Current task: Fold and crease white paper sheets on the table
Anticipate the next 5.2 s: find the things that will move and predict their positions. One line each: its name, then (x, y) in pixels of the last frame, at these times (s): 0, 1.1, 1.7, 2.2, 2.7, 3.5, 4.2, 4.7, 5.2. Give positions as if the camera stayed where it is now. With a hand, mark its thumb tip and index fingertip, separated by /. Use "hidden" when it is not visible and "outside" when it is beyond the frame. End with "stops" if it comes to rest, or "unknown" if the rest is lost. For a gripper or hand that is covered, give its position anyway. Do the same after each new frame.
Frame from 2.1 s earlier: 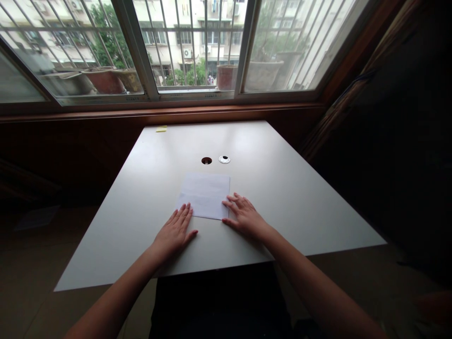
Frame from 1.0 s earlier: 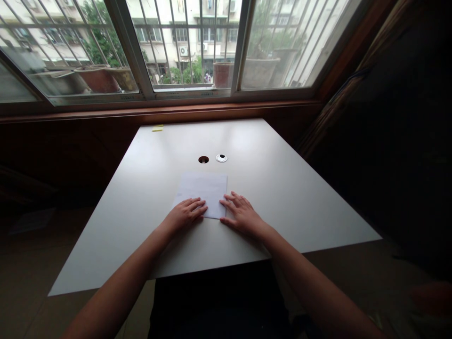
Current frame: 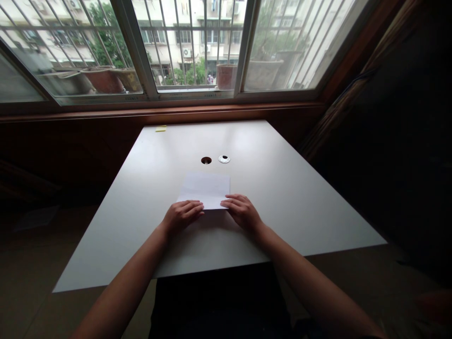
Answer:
white paper sheet with folded flap: (205, 194) (225, 205) (224, 208) (223, 208) (224, 210) (224, 213) (219, 203) (193, 164) (197, 199)
flat white square paper: hidden (203, 207) (203, 208) (203, 208) (203, 210) (207, 220) (206, 212) (202, 200) (198, 189)
left hand: (200, 215)/(205, 210) (189, 182)/(191, 179) (192, 182)/(192, 180) (189, 181)/(189, 185) (188, 184)/(188, 185) (220, 182)/(224, 181) (206, 175)/(204, 176) (183, 159)/(183, 156) (212, 216)/(216, 219)
right hand: (227, 208)/(220, 206) (232, 178)/(229, 181) (226, 183)/(224, 180) (228, 181)/(229, 186) (228, 182)/(228, 186) (225, 185)/(224, 189) (228, 188)/(227, 190) (241, 185)/(239, 179) (227, 199)/(222, 197)

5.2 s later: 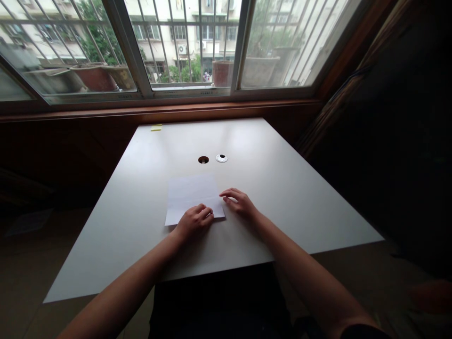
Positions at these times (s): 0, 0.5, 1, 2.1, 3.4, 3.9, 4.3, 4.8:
left hand: (209, 218)/(213, 220) (195, 210)/(194, 199) (194, 211)/(191, 201) (185, 201)/(182, 203) (205, 208)/(201, 199) (199, 207)/(192, 201) (197, 201)/(192, 200) (196, 201)/(192, 200)
right hand: (224, 199)/(220, 198) (216, 195)/(211, 196) (210, 208)/(212, 206) (212, 212)/(212, 189) (215, 222)/(213, 190) (214, 222)/(212, 192) (213, 222)/(212, 191) (214, 216)/(212, 192)

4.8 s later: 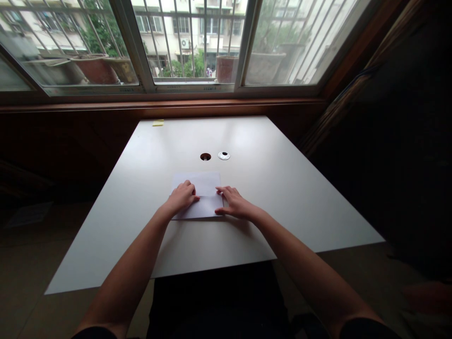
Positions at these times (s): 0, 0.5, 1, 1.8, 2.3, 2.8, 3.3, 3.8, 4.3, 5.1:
left hand: (198, 197)/(194, 197) (204, 199)/(200, 197) (203, 197)/(199, 197) (203, 197)/(200, 196) (202, 197)/(199, 196) (202, 197)/(199, 196) (201, 197)/(199, 196) (200, 196)/(197, 196) (200, 196)/(197, 195) (204, 234)/(207, 218)
right hand: (217, 213)/(215, 189) (217, 217)/(215, 189) (218, 220)/(215, 189) (215, 216)/(213, 190) (220, 218)/(214, 186) (212, 217)/(212, 188) (215, 220)/(212, 189) (220, 219)/(214, 192) (221, 217)/(215, 205) (221, 218)/(214, 206)

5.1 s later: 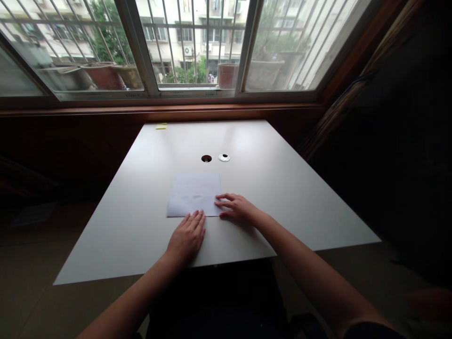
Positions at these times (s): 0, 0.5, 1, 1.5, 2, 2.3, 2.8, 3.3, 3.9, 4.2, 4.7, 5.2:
left hand: (204, 230)/(207, 216) (180, 229)/(180, 216) (174, 229)/(173, 214) (206, 233)/(206, 218) (179, 228)/(177, 220) (174, 225)/(170, 223) (211, 215)/(209, 200) (181, 213)/(174, 200) (161, 211)/(159, 199) (179, 212)/(182, 198) (207, 216)/(212, 209) (203, 213)/(209, 211)

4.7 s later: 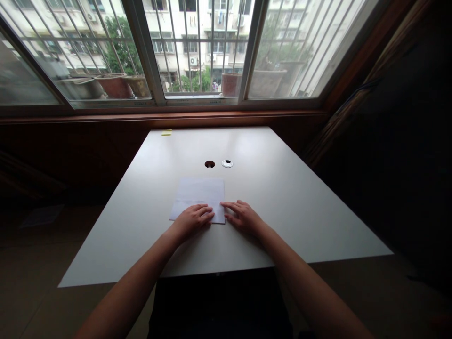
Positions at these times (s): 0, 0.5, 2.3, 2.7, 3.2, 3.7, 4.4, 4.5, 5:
white paper sheet with folded flap: (198, 204) (198, 202) (200, 187) (204, 184) (206, 184) (206, 189) (182, 180) (181, 179) (176, 176)
flat white square paper: (200, 191) (201, 189) hidden (210, 197) (214, 197) (213, 205) (203, 203) (204, 203) (199, 201)
left hand: (210, 222)/(215, 215) (206, 219)/(211, 218) (172, 194)/(174, 194) (182, 197)/(177, 190) (190, 205)/(172, 185) (189, 202)/(183, 189) (170, 193)/(170, 200) (169, 193)/(169, 198) (165, 191)/(165, 190)
right hand: (227, 217)/(221, 205) (227, 216)/(221, 208) (231, 211)/(232, 198) (232, 209)/(233, 204) (241, 196)/(242, 203) (239, 197)/(241, 203) (236, 198)/(239, 204) (237, 197)/(239, 203) (233, 200)/(234, 192)

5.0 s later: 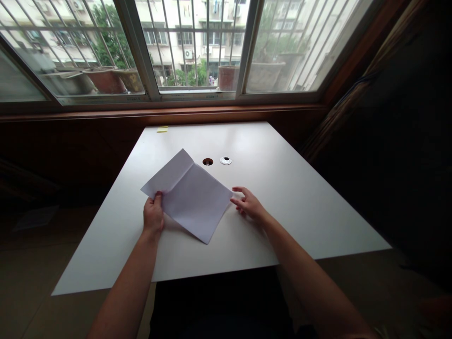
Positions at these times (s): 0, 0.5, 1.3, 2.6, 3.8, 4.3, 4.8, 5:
white paper sheet with folded flap: (172, 175) (177, 176) (187, 182) (234, 192) (240, 202) (231, 213) (220, 214) (218, 215)
flat white square paper: (197, 201) (201, 207) (204, 215) (197, 209) (140, 186) stops
left hand: (161, 191)/(161, 191) (164, 191)/(165, 190) (168, 195)/(173, 196) (166, 194)/(163, 191) (170, 201)/(171, 191) (195, 191)/(193, 183) (196, 190)/(195, 186) (194, 190)/(193, 188)
right hand: (232, 199)/(233, 190) (231, 197)/(231, 199) (216, 184)/(218, 170) (249, 172)/(251, 172) (263, 186)/(258, 182) (249, 191)/(249, 189) (238, 188)/(239, 183) (237, 189)/(238, 187)

